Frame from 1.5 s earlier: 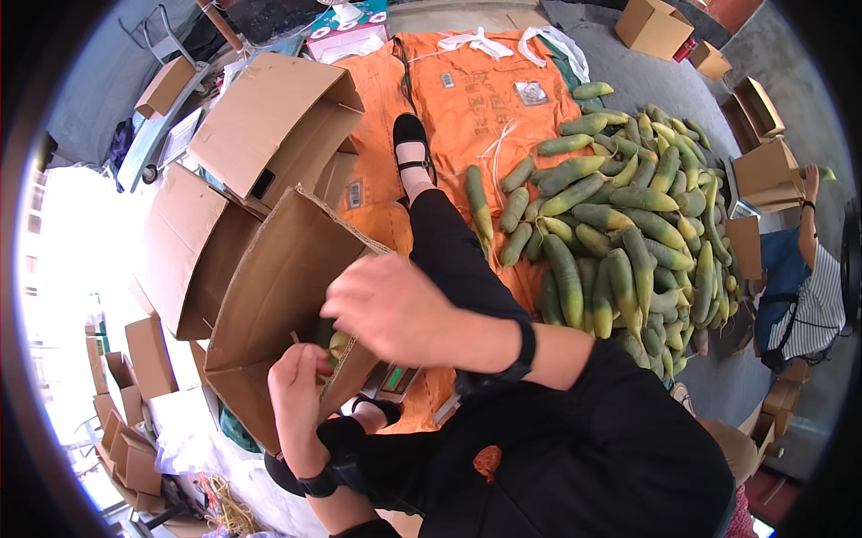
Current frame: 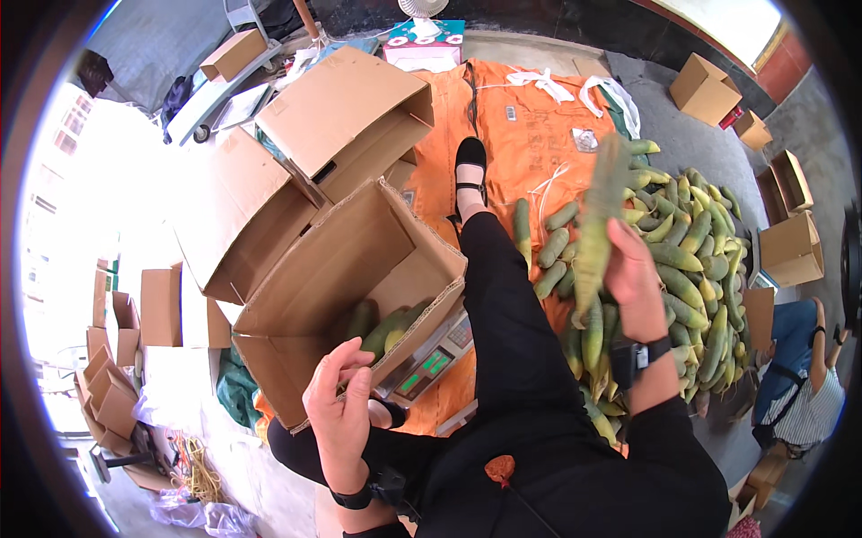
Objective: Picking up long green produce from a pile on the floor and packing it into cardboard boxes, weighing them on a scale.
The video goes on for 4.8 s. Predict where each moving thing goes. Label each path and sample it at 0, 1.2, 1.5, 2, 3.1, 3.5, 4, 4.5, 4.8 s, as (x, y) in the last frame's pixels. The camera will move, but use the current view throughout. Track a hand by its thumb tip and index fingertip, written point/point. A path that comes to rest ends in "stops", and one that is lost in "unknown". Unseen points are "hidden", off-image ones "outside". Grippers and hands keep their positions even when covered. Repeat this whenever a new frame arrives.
slender green radish: (601, 222) (347, 344) (376, 300) (385, 301) stops
curved green and yellow radish: (652, 311) (652, 311) (652, 311) (625, 322) (334, 283) (351, 327) (391, 317) (425, 302) (425, 302)
left hand: (360, 369)/(354, 344) (295, 331)/(294, 362) (333, 328)/(330, 346) (329, 349)/(328, 347) (321, 378)/(330, 378) (303, 358)/(310, 384) (342, 349)/(344, 361) (322, 364)/(322, 360) (326, 366)/(326, 364)
right hand: (607, 224)/(591, 210) (459, 289)/(443, 287) (611, 279)/(620, 264) (625, 323)/(646, 305) (372, 233)/(374, 214) (383, 286)/(373, 243) (564, 279)/(568, 267) (577, 344)/(601, 313) (583, 336)/(606, 311)

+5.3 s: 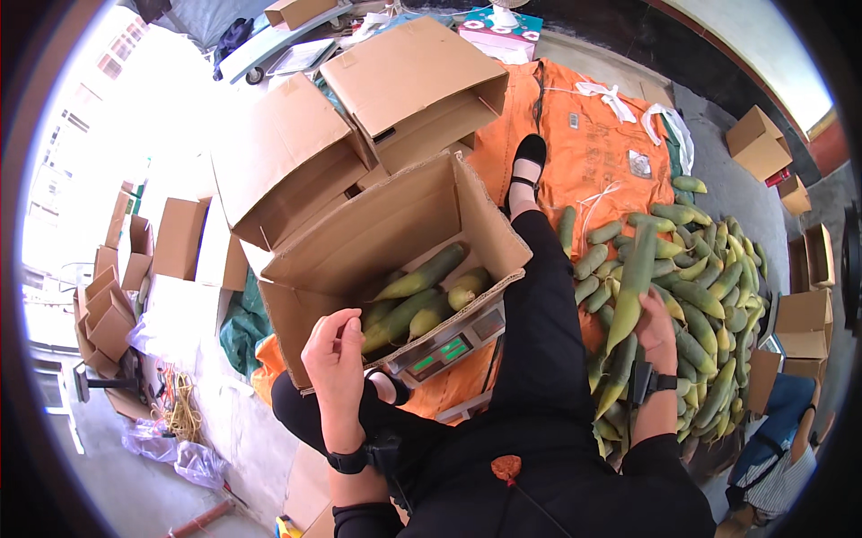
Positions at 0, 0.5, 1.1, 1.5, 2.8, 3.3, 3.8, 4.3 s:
long green radish: (633, 285) (499, 207) (379, 289) (390, 278) (379, 279) stops
green radish with pale tip: (645, 354) (645, 354) (645, 354) hidden (633, 326) (537, 237) (385, 278) (435, 298)
left hand: (355, 321)/(356, 316) (407, 361)/(374, 294) (334, 321)/(325, 299) (332, 308)/(327, 290) (339, 341)/(341, 328) (401, 361)/(370, 310) (369, 348)/(339, 295) (330, 324)/(331, 299)
right hand: (643, 295)/(635, 279) (466, 279)/(488, 195) (499, 317)/(478, 301) (619, 290)/(616, 282) (636, 326)/(626, 327) (527, 279)/(523, 236) (467, 319)/(449, 294) (621, 279)/(617, 271)

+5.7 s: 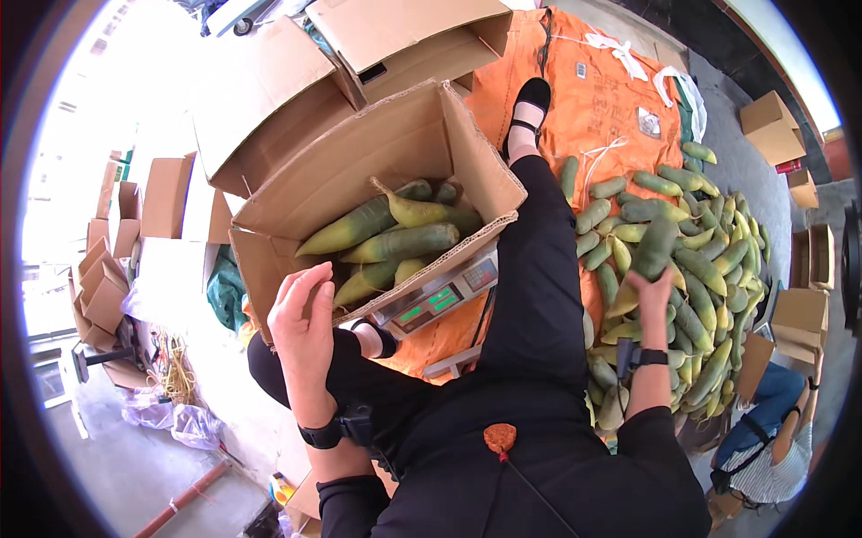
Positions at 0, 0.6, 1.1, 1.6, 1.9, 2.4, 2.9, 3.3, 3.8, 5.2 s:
thick radish with blemished yellow tip: (648, 260) (493, 144) (377, 215) (407, 217) stops
plump green radish: hidden hidden hidden hidden hidden (661, 318) (660, 317) (650, 276) (589, 129) (394, 276)
left hand: (326, 284)/(326, 268) (383, 301)/(315, 233) (354, 279)/(324, 229) (330, 249)/(315, 209) (310, 295)/(303, 272) (298, 292)/(298, 278) (308, 293)/(308, 279) (303, 293)/(304, 278) (318, 280)/(297, 250) (314, 292)/(306, 270)
right hand: (631, 274)/(657, 258) (492, 176)/(506, 119) (478, 256)/(473, 195) (624, 222)/(621, 210) (651, 239)/(651, 231) (644, 310)/(656, 308) (649, 314)/(665, 320) (654, 273)/(680, 267) (651, 163)/(686, 115) (622, 195)/(622, 183)

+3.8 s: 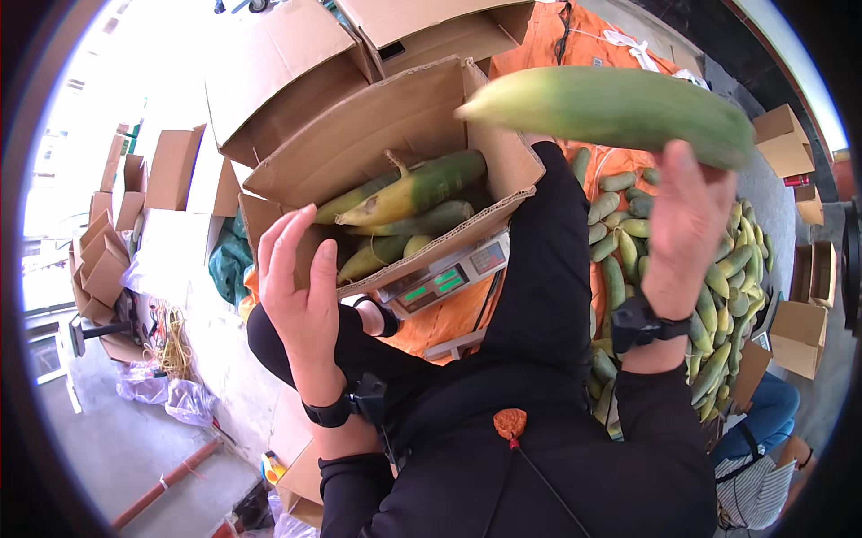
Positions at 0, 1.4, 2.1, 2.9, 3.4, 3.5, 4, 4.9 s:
plump green radish: (606, 112) (399, 253) stops
stout green and yellow radish: hidden hidden hidden hidden hidden hidden (651, 266) (470, 170)
left hand: (329, 245)/(309, 213) (322, 260)/(315, 237) (324, 262)/(322, 244) (324, 264)/(324, 248) (323, 262)/(322, 245) (331, 256)/(330, 239) (323, 258)/(320, 241) (350, 265)/(312, 196)
right hand: (665, 145)/(700, 105) (633, 182)/(633, 170) (669, 218)/(670, 211) (563, 284)/(566, 272) (570, 294)/(576, 286) (580, 299)/(587, 292) (662, 270)/(678, 258) (563, 153)/(569, 105)

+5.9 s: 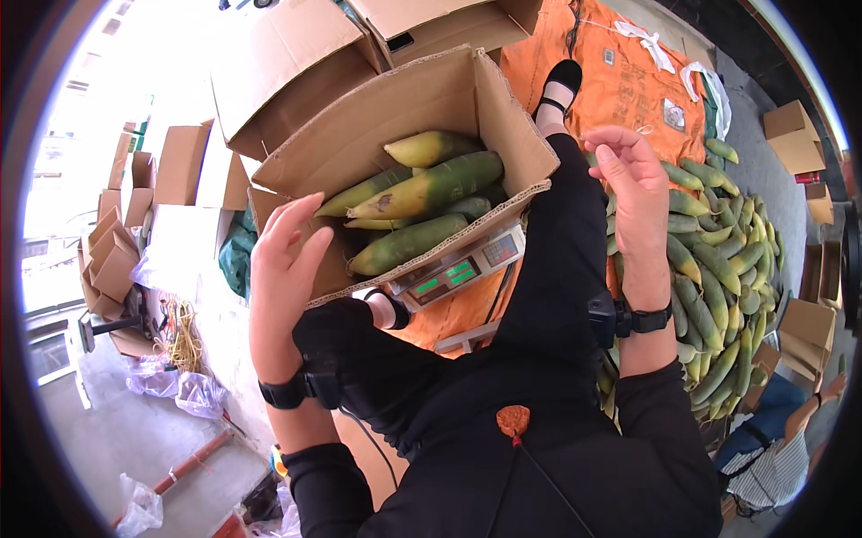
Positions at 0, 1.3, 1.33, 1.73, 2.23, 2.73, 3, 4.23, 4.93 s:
open cardboard box: (401, 175) (393, 182) (393, 183) (384, 181) (281, 195) (230, 345) (306, 414) (359, 468) (359, 468)
open cardboard box: hidden hidden hidden hidden (358, 479) (358, 479) (358, 479) (324, 487) (181, 344)
left hand: (325, 234)/(320, 200) (284, 245)/(271, 247) (285, 242)/(272, 250) (279, 237)/(273, 255) (210, 261)/(220, 273) (234, 429)/(245, 433) (332, 483)/(339, 490) (349, 500)/(344, 500) (208, 415)/(201, 412)
right hand: (599, 147)/(596, 132) (516, 115)/(538, 114) (510, 117)/(539, 118) (503, 109)/(533, 116) (380, 85)/(405, 98) (228, 249)/(243, 232) (277, 349)/(264, 344) (306, 247)/(321, 256) (520, 156)/(533, 178)

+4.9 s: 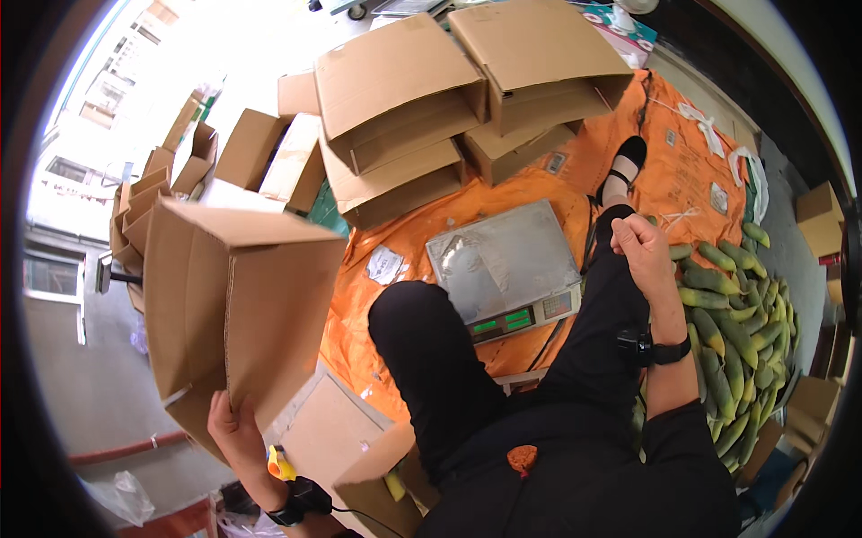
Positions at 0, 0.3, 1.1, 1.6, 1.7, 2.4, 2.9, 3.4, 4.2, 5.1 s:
open cardboard box: (240, 320) (375, 171) (506, 213) (506, 220) (505, 220) (502, 214) (499, 214) (501, 221) stops
long dark green radish: hidden hidden (719, 381) (719, 381) (719, 381) (713, 385) (745, 266) (634, 191) (513, 268) (493, 286)
left hand: (247, 400)/(241, 395) (326, 303)/(320, 288) (496, 286)/(495, 275) (495, 287)/(493, 274) (496, 287)/(492, 275) (510, 285)/(507, 280) (513, 293)/(512, 284) (516, 278)/(501, 220) (478, 286)/(471, 258) (464, 276)/(467, 268)
right hand: (612, 223)/(616, 243) (674, 235)/(667, 252) (614, 352)/(612, 355) (681, 347)/(683, 346) (698, 351)/(702, 346) (693, 377)/(698, 360) (769, 283)/(784, 268) (698, 194)/(699, 165) (588, 241)/(588, 232) (641, 250)/(645, 238)

